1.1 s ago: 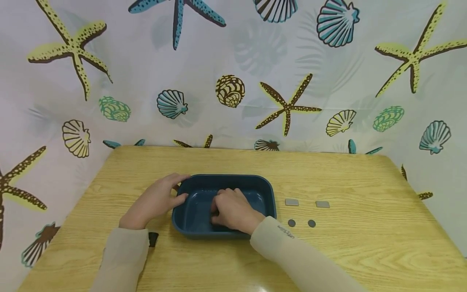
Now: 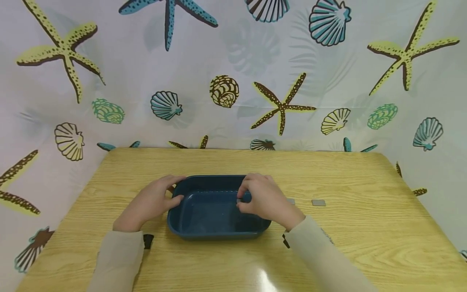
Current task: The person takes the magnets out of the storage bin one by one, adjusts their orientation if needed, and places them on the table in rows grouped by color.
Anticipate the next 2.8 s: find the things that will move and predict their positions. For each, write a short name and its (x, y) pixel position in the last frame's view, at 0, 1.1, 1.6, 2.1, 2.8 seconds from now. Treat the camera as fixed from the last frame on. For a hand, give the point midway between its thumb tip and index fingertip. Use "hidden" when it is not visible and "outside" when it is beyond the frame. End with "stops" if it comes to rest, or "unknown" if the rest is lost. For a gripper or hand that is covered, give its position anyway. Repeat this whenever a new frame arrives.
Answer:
round black magnet: hidden (288, 200) (318, 205) (327, 218) (326, 222)
right hand: (226, 198) (271, 197) (296, 202) (304, 212) (304, 215)

